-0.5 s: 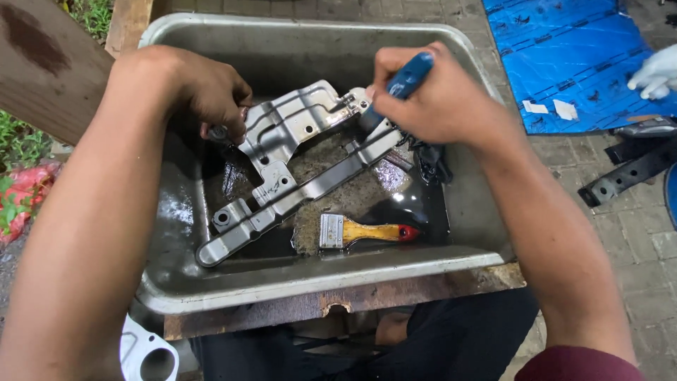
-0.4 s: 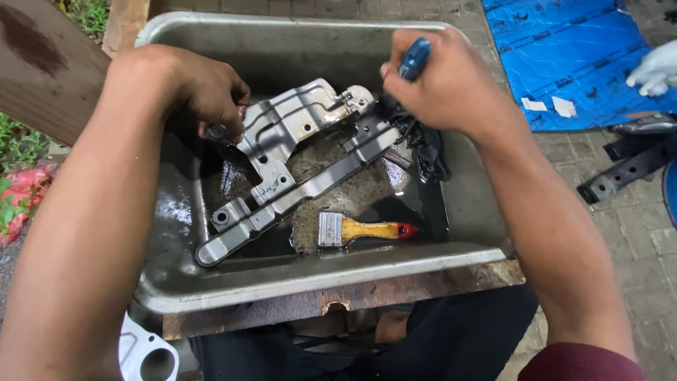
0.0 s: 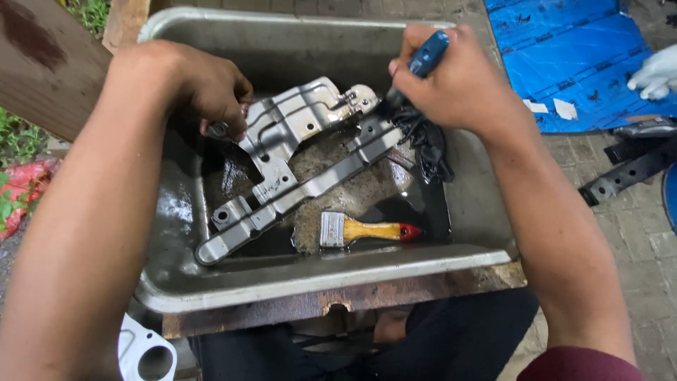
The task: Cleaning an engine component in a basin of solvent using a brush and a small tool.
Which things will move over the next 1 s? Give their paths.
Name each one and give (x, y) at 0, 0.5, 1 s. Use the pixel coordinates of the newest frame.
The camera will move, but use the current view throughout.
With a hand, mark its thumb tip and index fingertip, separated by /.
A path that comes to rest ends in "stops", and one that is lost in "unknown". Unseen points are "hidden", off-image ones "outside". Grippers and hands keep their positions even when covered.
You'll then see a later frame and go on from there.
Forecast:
blue-handled brush: (414, 72) (411, 77) (407, 84)
right hand: (389, 66)/(407, 74) (387, 79)/(404, 89) (376, 84)/(394, 97)

